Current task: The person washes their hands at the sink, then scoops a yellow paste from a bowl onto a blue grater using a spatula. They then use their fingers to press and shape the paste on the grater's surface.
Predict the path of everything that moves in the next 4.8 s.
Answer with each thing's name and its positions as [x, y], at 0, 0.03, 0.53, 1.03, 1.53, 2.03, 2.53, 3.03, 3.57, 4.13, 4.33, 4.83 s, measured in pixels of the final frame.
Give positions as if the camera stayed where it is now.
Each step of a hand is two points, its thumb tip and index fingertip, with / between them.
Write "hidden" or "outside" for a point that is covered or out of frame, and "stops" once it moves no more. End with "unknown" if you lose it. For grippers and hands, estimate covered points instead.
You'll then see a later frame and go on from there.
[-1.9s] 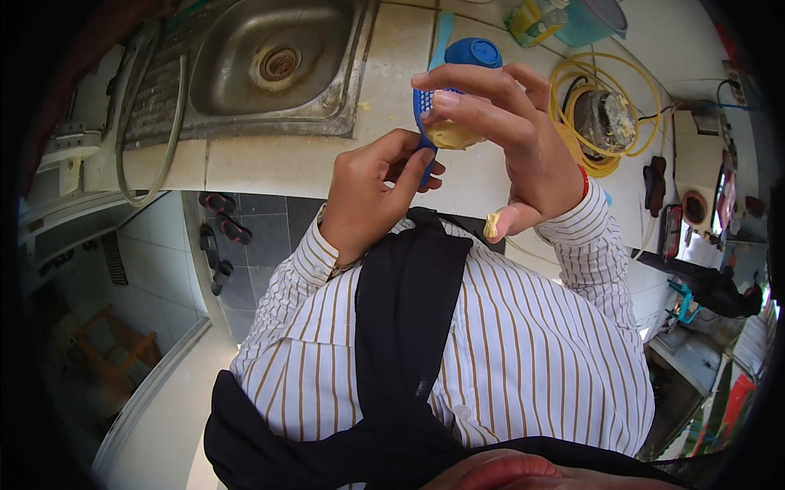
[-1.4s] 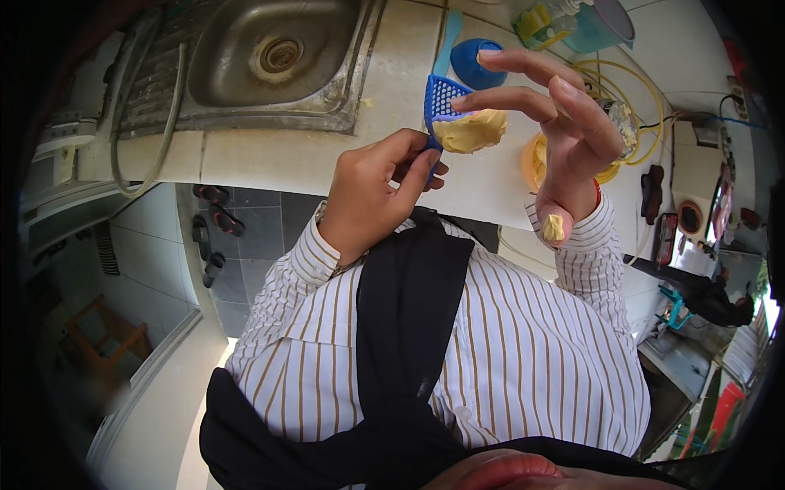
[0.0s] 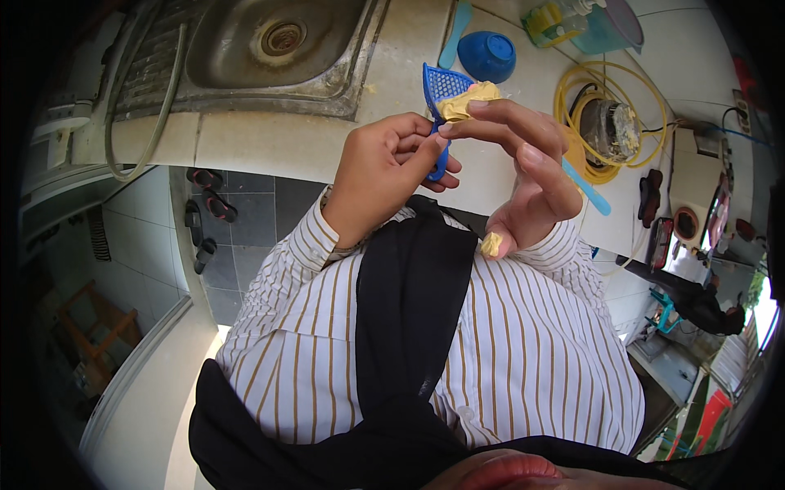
blue plastic grater with yellow paste: [448, 108] [448, 108] [449, 111] [449, 110] [471, 114] [484, 118] [513, 128] [519, 125] [463, 96] [459, 106] [456, 110] [443, 120]
left hand: [444, 136]/[446, 143] [444, 136]/[446, 143] [444, 138]/[447, 145] [447, 136]/[452, 143] [463, 143]/[468, 150] [473, 145]/[479, 154] [502, 151]/[500, 166] [495, 146]/[504, 160] [462, 127]/[465, 121] [445, 133]/[449, 126] [446, 142]/[449, 138] [440, 143]/[443, 146]
right hand: [488, 256]/[514, 142] [496, 252]/[529, 140] [458, 120]/[492, 65] [461, 128]/[503, 72] [487, 134]/[553, 76] [518, 145]/[596, 81] [565, 146]/[644, 85] [627, 120]/[629, 92] [589, 126]/[578, 129] [552, 150]/[524, 99] [498, 176]/[475, 109] [476, 183]/[461, 134]

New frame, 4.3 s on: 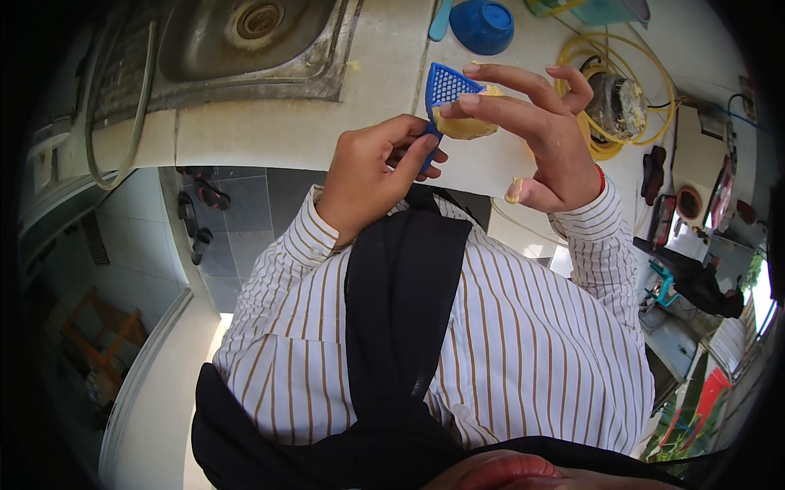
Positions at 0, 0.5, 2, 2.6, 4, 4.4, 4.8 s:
blue plastic grater with yellow paste: [443, 100] [427, 113] [444, 95] [469, 96] [489, 86] [490, 76] [525, 60]
left hand: [431, 141]/[436, 133] [424, 142]/[429, 143] [428, 127]/[431, 125] [450, 124]/[456, 121] [475, 111]/[487, 100] [490, 108]/[499, 98] [528, 93]/[523, 100]
right hand: [492, 193]/[464, 106] [466, 201]/[448, 134] [574, 124]/[463, 66] [628, 133]/[532, 58] [700, 203]/[659, 50] [699, 201]/[669, 63] [698, 199]/[678, 80]

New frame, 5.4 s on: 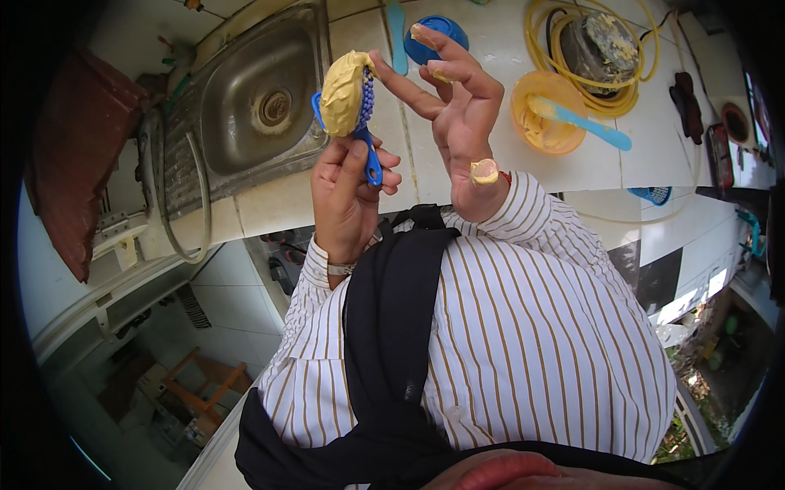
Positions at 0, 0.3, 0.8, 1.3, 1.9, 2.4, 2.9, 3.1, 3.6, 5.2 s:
blue plastic grater with yellow paste: [353, 115] [360, 121] [381, 116] [399, 85] [397, 82] [381, 85] [370, 100] [356, 102] [344, 129] [429, 141]
left hand: [350, 143]/[368, 141] [347, 148]/[369, 152] [371, 144]/[388, 157] [379, 116]/[405, 126] [379, 110]/[404, 114] [370, 115]/[392, 118] [359, 128]/[378, 128] [351, 133]/[371, 132] [335, 160]/[355, 159] [425, 159]/[416, 154]
right hand: [499, 165]/[431, 53] [559, 174]/[490, 49] [614, 228]/[579, 36] [559, 269]/[603, 80] [558, 216]/[591, 53] [493, 229]/[518, 83] [426, 202]/[473, 57] [433, 245]/[435, 119] [336, 139]/[394, 65] [568, 155]/[539, 147]

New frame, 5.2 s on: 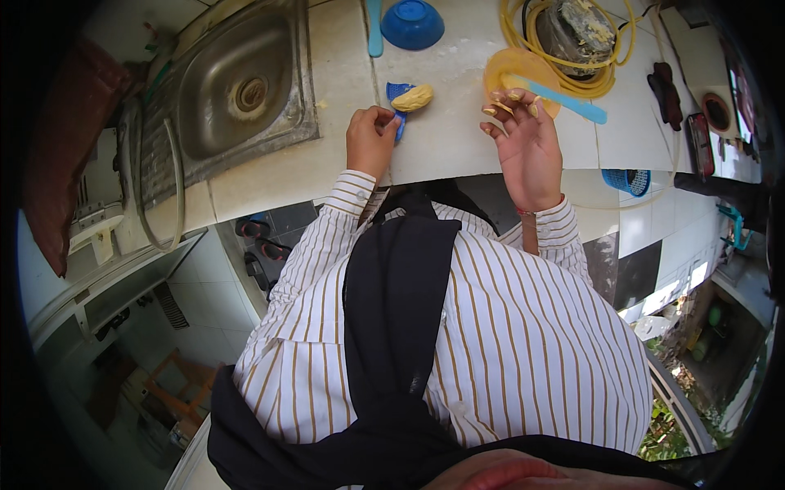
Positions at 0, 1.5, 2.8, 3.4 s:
blue plastic grater with yellow paste: [402, 104] hidden [137, 128] hidden

